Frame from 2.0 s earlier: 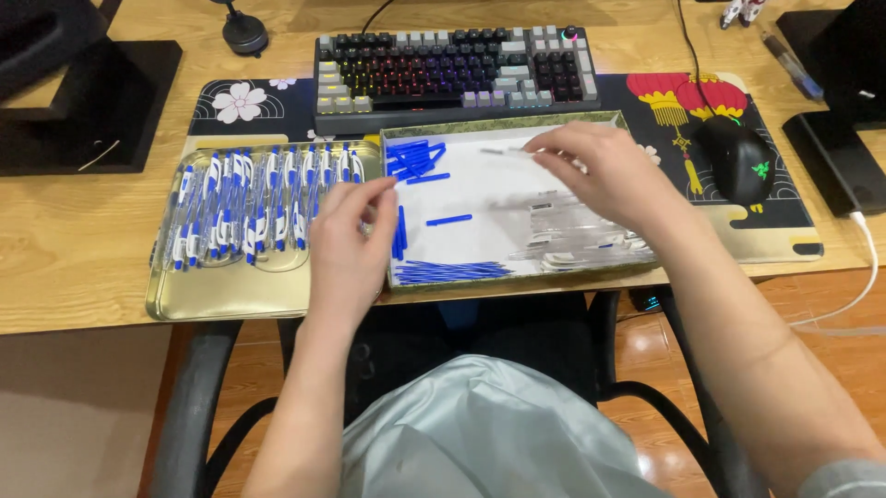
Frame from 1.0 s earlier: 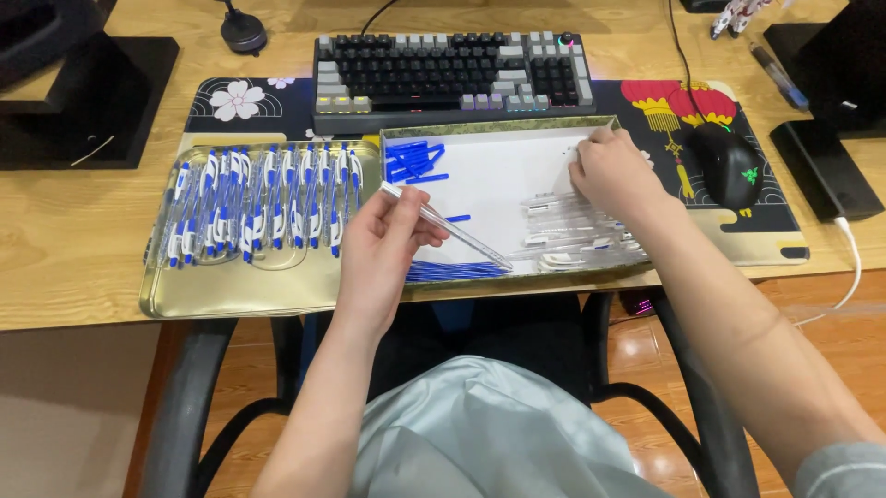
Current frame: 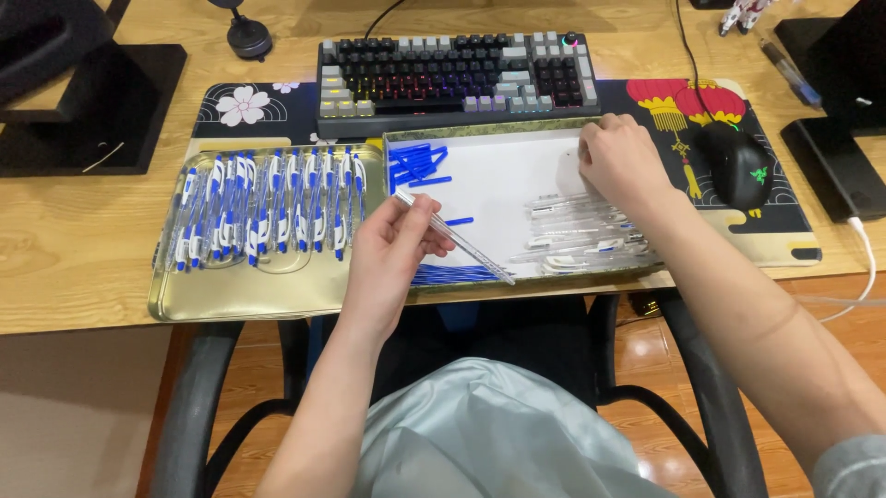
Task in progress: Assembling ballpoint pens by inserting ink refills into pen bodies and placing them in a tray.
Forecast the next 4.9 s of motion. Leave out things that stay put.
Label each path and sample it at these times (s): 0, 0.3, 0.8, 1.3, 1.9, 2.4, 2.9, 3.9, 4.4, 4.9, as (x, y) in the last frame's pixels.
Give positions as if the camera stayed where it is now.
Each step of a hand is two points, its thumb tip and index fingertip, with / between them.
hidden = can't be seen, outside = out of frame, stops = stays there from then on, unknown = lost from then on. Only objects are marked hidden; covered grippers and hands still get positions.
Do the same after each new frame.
clear pen barrel with white clip: (455, 238) (454, 238) (436, 229) (452, 246) (448, 243) (437, 234) (427, 228) (407, 227) (411, 227) (407, 216)
thin blue ink refill: hidden hidden hidden hidden hidden hidden hidden (488, 215) (497, 196) (481, 176)
left hand: (423, 203)/(439, 209) (424, 201)/(437, 208) (454, 219)/(455, 216) (475, 239)/(472, 227) (474, 238)/(469, 224) (461, 226)/(461, 217) (448, 218)/(449, 213) (434, 215)/(434, 213) (444, 217)/(441, 219) (419, 196)/(432, 198)
right hand: (592, 153)/(591, 149) (590, 147)/(590, 140) (589, 148)/(581, 137) (489, 215)/(479, 212) (478, 212)/(474, 211) (475, 196)/(466, 221) (467, 266)/(469, 261) (497, 218)/(488, 212) (525, 190)/(517, 186) (507, 207)/(496, 198)

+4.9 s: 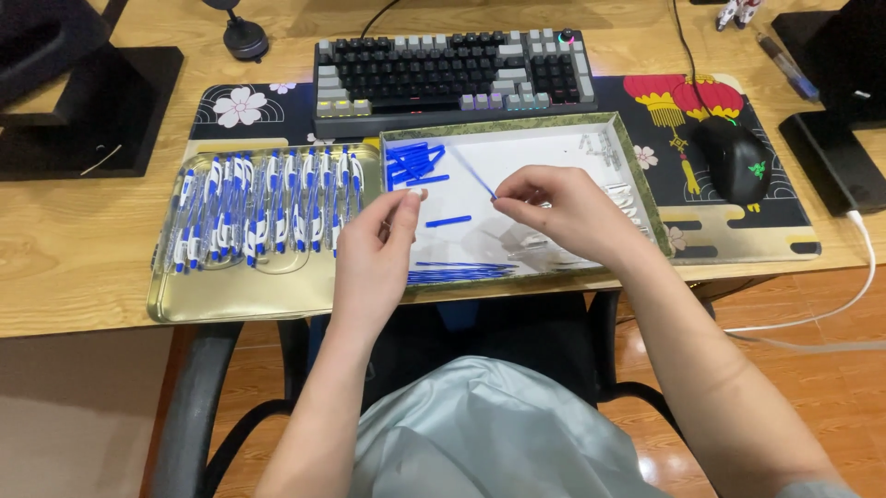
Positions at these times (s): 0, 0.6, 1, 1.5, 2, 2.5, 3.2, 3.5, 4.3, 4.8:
clear pen barrel with white clip: (401, 216) (430, 235) (412, 228) (409, 230) (406, 225) (419, 232) (419, 233) (421, 234) (424, 234) (405, 280)
thin blue ink refill: (475, 174) (499, 174) hidden hidden hidden hidden hidden hidden hidden hidden
short blue pen plunger: (448, 221) hidden hidden hidden (470, 179) (471, 197) (458, 201) (454, 209) (452, 215) hidden
left hand: (412, 196)/(426, 197) (448, 223)/(454, 205) (431, 214)/(435, 204) (430, 215)/(431, 205) (430, 210)/(434, 200) (445, 218)/(451, 209) (445, 221)/(451, 213) (447, 222)/(453, 215) (451, 220)/(453, 215) (398, 199)/(406, 234)
right hand: (502, 205)/(490, 196) (471, 201)/(467, 192) (447, 216)/(442, 188) (440, 213)/(445, 206) (461, 191)/(451, 177) (462, 212)/(447, 206) (468, 194)/(457, 185) (456, 212)/(454, 195) (463, 208)/(448, 214) (470, 201)/(446, 193)

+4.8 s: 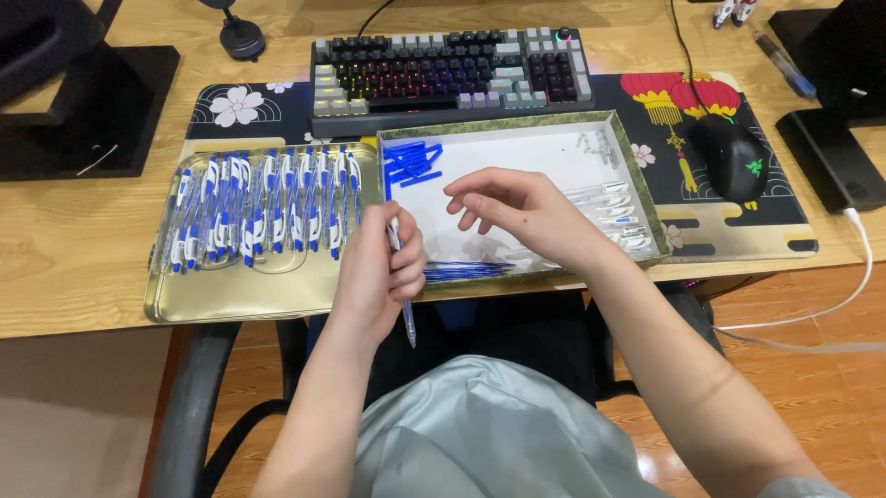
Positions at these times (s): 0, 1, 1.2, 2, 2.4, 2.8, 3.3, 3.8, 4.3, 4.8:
clear pen barrel with white clip: (403, 279) (403, 279) (403, 280) (308, 193) (294, 176) hidden hidden hidden hidden hidden
left hand: (396, 199)/(404, 234) (382, 202)/(387, 232) (382, 203)/(384, 232) (324, 187)/(316, 158) (295, 175)/(295, 153) (255, 187)/(258, 172) (254, 187)/(256, 173) (269, 179)/(269, 169) (277, 173)/(281, 164) (285, 167)/(290, 159)
right hand: (468, 200)/(445, 192) (467, 208)/(444, 201) (467, 210)/(444, 203) (466, 215)/(443, 211) (466, 216)/(444, 213) (480, 206)/(457, 202) (480, 236)/(474, 225) (518, 216)/(520, 201) (527, 206)/(525, 202) (530, 205)/(529, 196)

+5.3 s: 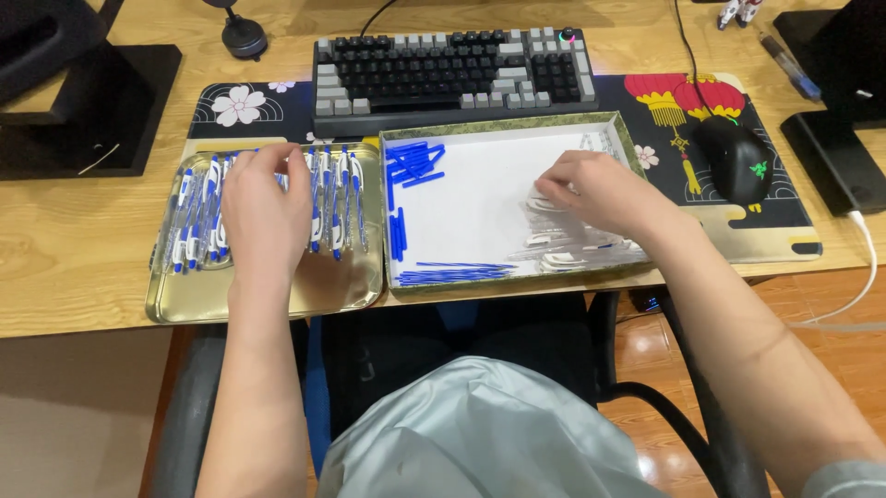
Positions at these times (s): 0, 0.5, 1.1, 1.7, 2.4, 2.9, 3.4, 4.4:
clear pen barrel with white clip: hidden hidden hidden hidden hidden (559, 156) (511, 164) (459, 195)
left hand: (292, 155)/(296, 151) (331, 148)/(337, 143) (526, 220)/(532, 228) (527, 203)/(524, 216) (549, 201)/(545, 204) (506, 188)/(530, 165) (525, 167)/(519, 158) (477, 194)/(486, 184)
right hand: (542, 185)/(542, 187) (567, 179)/(566, 183) (576, 186)/(565, 172) (572, 187)/(569, 171) (582, 174)/(575, 160) (608, 144)/(594, 133) (552, 161)/(546, 132) (533, 136)/(512, 119)

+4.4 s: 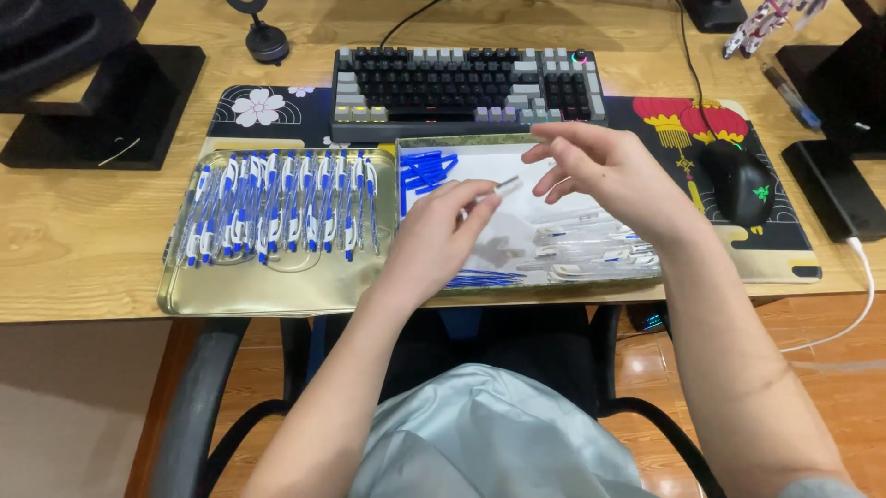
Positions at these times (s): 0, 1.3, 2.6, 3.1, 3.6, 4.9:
clear pen barrel with white clip: (478, 201) (424, 197) (469, 224) (472, 223) (455, 220) (412, 206)
thin blue ink refill: hidden (489, 198) (563, 118) (535, 132) (514, 152) hidden
left hand: (496, 200)/(504, 192) (446, 201)/(447, 199) (480, 220)/(497, 198) (482, 225)/(491, 195) (466, 215)/(470, 188) (422, 190)/(432, 175)
right hand: (553, 148)/(532, 130) (513, 204)/(501, 198) (541, 151)/(536, 138) (510, 171)/(509, 165) (487, 186)/(484, 184) (498, 179)/(488, 161)

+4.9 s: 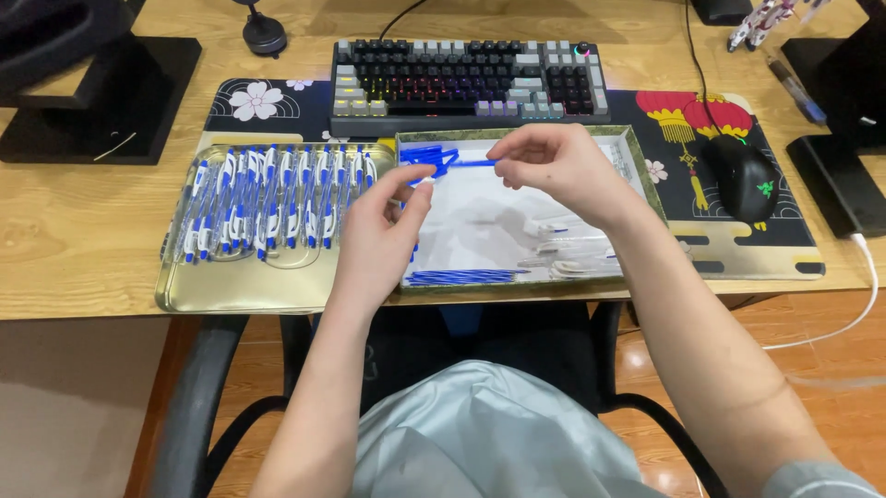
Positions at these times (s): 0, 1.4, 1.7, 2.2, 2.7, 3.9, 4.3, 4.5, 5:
clear pen barrel with white clip: (413, 202) (444, 217) (441, 216) (397, 239) (409, 248) (181, 175) (262, 186) hidden hidden
short blue pen plunger: (475, 163) (478, 196) hidden hidden hidden hidden hidden hidden hidden
left hand: (423, 186)/(433, 171) (472, 204)/(478, 197) (468, 204)/(471, 194) (382, 167)/(396, 190) (379, 173)/(388, 203) (127, 136)/(164, 135) (265, 190)/(260, 172) (272, 205)/(275, 182) (293, 213)/(288, 193)
right hand: (500, 174)/(490, 156) (483, 190)/(483, 181) (477, 191)/(464, 196) (502, 184)/(478, 187) (497, 192)/(473, 194) (513, 194)/(489, 206) (517, 194)/(491, 201) (515, 195)/(489, 203) (506, 202)/(487, 201)

